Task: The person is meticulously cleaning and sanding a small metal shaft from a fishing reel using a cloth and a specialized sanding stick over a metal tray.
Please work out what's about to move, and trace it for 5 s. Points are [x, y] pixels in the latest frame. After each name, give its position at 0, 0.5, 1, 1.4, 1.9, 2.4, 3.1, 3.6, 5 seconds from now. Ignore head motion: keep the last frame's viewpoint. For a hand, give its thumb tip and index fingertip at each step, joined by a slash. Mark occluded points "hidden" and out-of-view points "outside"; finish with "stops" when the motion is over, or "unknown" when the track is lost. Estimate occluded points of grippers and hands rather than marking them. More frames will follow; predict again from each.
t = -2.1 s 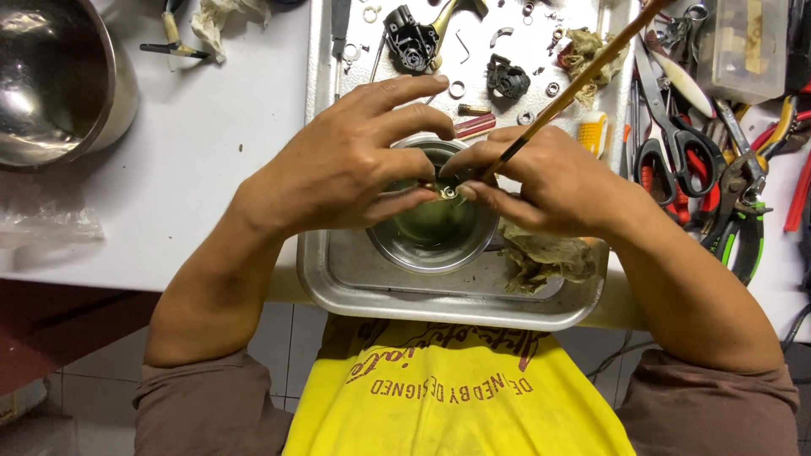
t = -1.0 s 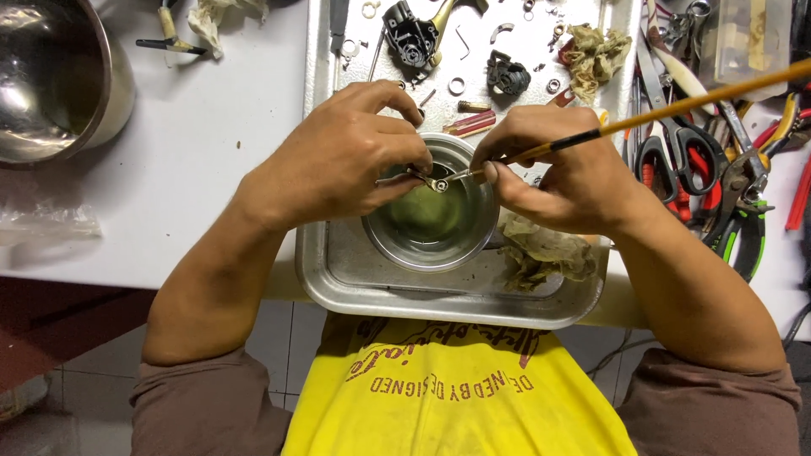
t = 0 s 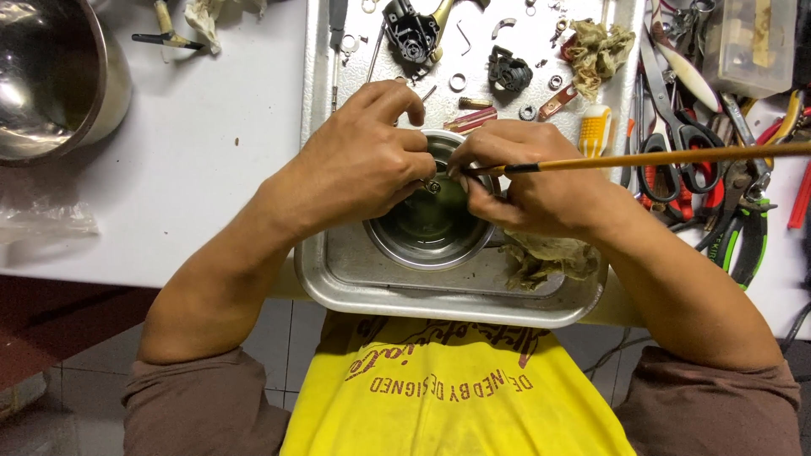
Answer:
long orange-handled paintbrush: [627, 160] [624, 181] [624, 190] [624, 183] [626, 190] [625, 187] [624, 178] [624, 188] [623, 222]
left hand: [431, 192]/[421, 174] [423, 183]/[420, 172] stops
right hand: [466, 181]/[459, 167] [461, 203]/[456, 180] [458, 205]/[452, 182] [459, 205]/[455, 180] [460, 205]/[455, 180] [458, 204]/[452, 182] [460, 204]/[453, 187] [457, 206]/[452, 181] [455, 208]/[444, 189]

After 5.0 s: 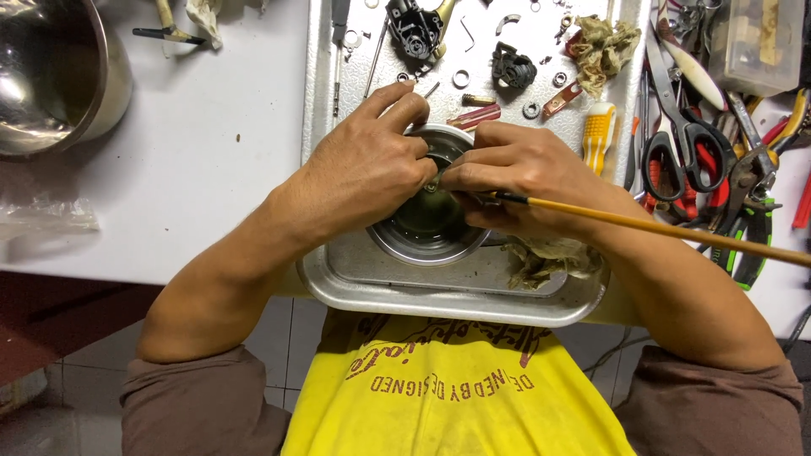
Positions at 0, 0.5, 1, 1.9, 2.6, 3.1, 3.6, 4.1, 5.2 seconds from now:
long orange-handled paintbrush: [627, 222] [627, 228] [626, 209] [625, 180] [619, 153] [621, 156] [626, 156] [624, 97] [581, 50]
left hand: [424, 176]/[414, 171] [422, 171]/[411, 172] [424, 167]/[415, 169] [426, 184]/[419, 170] [426, 175]/[413, 172] [425, 170]/[411, 173] [427, 180]/[415, 170] [432, 185]/[422, 168] [422, 192]/[432, 171]
right hand: [458, 206]/[446, 187] [459, 202]/[448, 186] [463, 215]/[452, 186] [458, 205]/[454, 181] [457, 196]/[454, 184] [460, 200]/[462, 180] [457, 195]/[460, 182] [499, 153]/[487, 150] [532, 115]/[553, 127]

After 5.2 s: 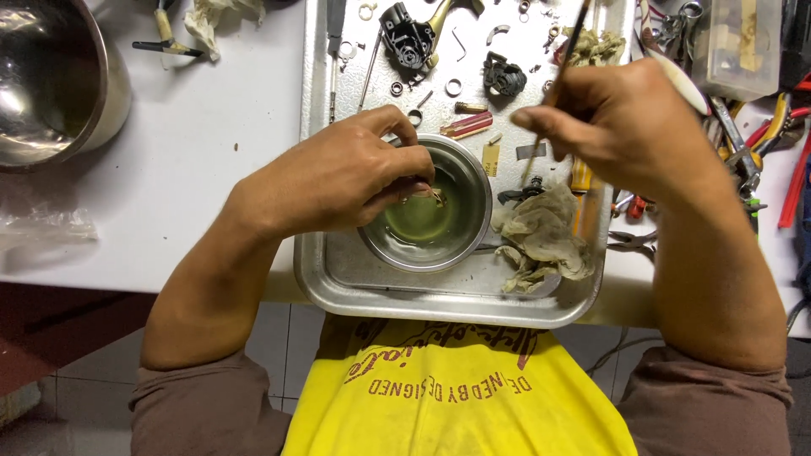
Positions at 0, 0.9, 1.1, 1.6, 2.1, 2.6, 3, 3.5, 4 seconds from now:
long orange-handled paintbrush: [565, 61] [634, 44] [613, 48] [625, 33] stops
small gold metal reel arm: [428, 194] [426, 191] [419, 188] [426, 200] [439, 193] [473, 174] [469, 143] [472, 132] [481, 109]
crumpled white tissue: [545, 228] [545, 228] [545, 228] [545, 228] [544, 236] [567, 120] [434, 117] [452, 110] [478, 87]
left hand: [417, 198]/[426, 177] [410, 206]/[411, 187] [409, 205]/[406, 189] [417, 210]/[426, 191] [422, 202]/[430, 177] [449, 177]/[464, 165] [436, 128]/[435, 118] [434, 133]/[437, 126] [426, 145]/[427, 54]
right hand: [522, 122]/[543, 133] [617, 60]/[668, 63] [614, 62]/[675, 58] [538, 233]/[543, 204] [559, 242]/[551, 221] [633, 106]/[639, 71] [465, 154]/[464, 93] [469, 150]/[469, 98] [517, 107]/[512, 100]

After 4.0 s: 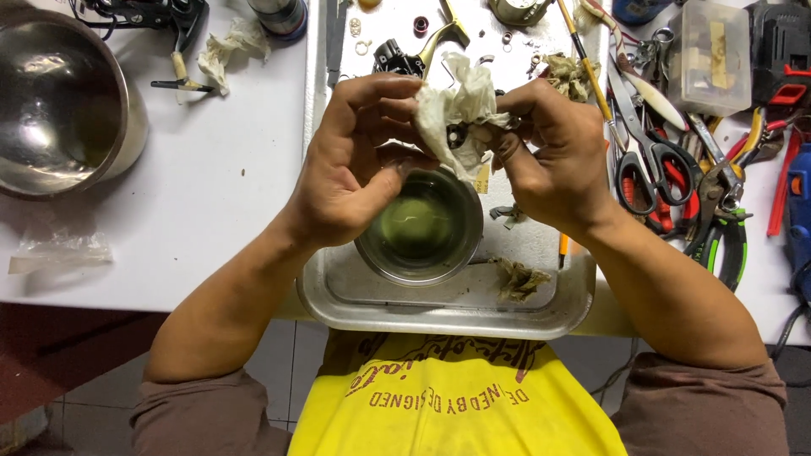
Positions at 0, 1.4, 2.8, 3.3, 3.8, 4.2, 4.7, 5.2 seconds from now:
small gold metal reel arm: [466, 132] [462, 155] hidden hidden hidden hidden hidden hidden
crumpled white tissue: [456, 114] [435, 138] [438, 170] [429, 162] [424, 143] [426, 141] [422, 153] [421, 156]
left hand: [414, 166]/[410, 87] [435, 167]/[415, 159] [426, 180]/[439, 139] [427, 179]/[423, 165] [430, 167]/[438, 157] [436, 160]/[436, 161] [428, 171]/[427, 176] [440, 183]/[431, 202]
right hand: [499, 129]/[493, 123] [464, 157]/[464, 139] [459, 163]/[457, 156] [453, 166]/[455, 146] [453, 166]/[449, 135] [444, 156]/[451, 134] [451, 168]/[451, 138] [457, 158]/[455, 150]

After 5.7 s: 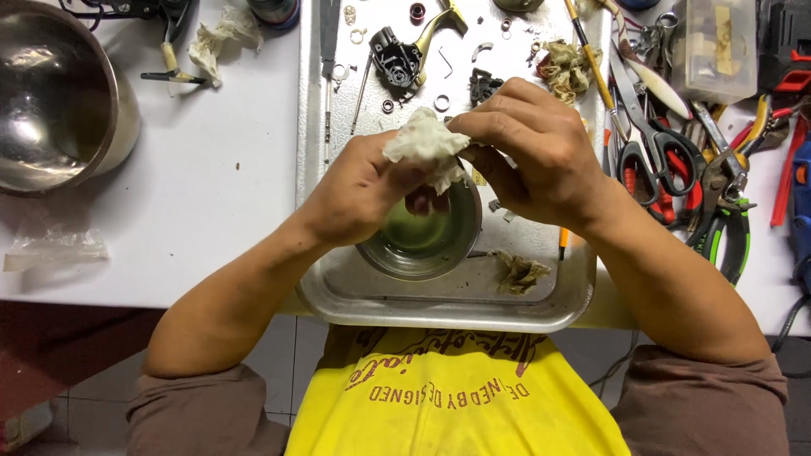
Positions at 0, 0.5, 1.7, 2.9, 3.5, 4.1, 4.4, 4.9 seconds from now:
small gold metal reel arm: [469, 144] hidden [454, 153] [451, 147] [438, 155] [436, 149] stops
crumpled white tissue: [424, 143] [436, 163] [433, 105] [452, 97] [463, 96] [422, 105] [415, 123] [429, 122]
left hand: [425, 169]/[435, 186] [429, 155]/[425, 149] [436, 174]/[435, 139] [415, 149]/[423, 130] [418, 150]/[407, 109] [396, 130]/[385, 104] [413, 156]/[403, 110] [407, 142]/[399, 116]
right hand: [458, 144]/[453, 128] [442, 166]/[440, 115] [455, 162]/[462, 137] [463, 163]/[471, 134] [448, 165]/[456, 154] [456, 161]/[454, 150] [448, 160]/[460, 146] [452, 161]/[468, 147]

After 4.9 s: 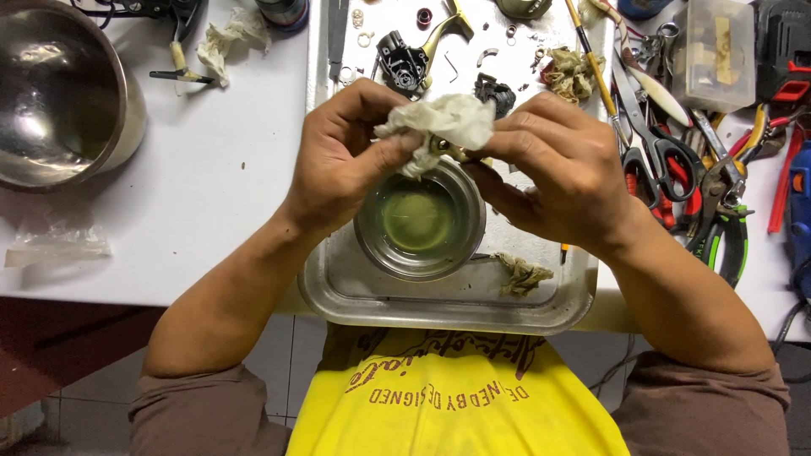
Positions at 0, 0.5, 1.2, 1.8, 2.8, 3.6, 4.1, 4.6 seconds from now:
small gold metal reel arm: [451, 149] [449, 156] [443, 156] [445, 156] [426, 142] [448, 154] stops
crumpled white tissue: [440, 124] [392, 149] [429, 183] [425, 171] [517, 147] [495, 163] [489, 168] [470, 165]
left hand: [418, 144]/[410, 118] [382, 150]/[364, 124] [435, 175]/[438, 132] [435, 174]/[443, 136] [412, 159]/[415, 127] [449, 179]/[452, 142] [448, 173]/[457, 137] [443, 172]/[450, 135]
right hand: [461, 163]/[477, 149] [459, 178]/[469, 157] [458, 183]/[462, 158] [462, 173]/[479, 126] [487, 158]/[504, 132] [464, 167]/[468, 155] [461, 166]/[470, 148] [472, 163]/[470, 143]

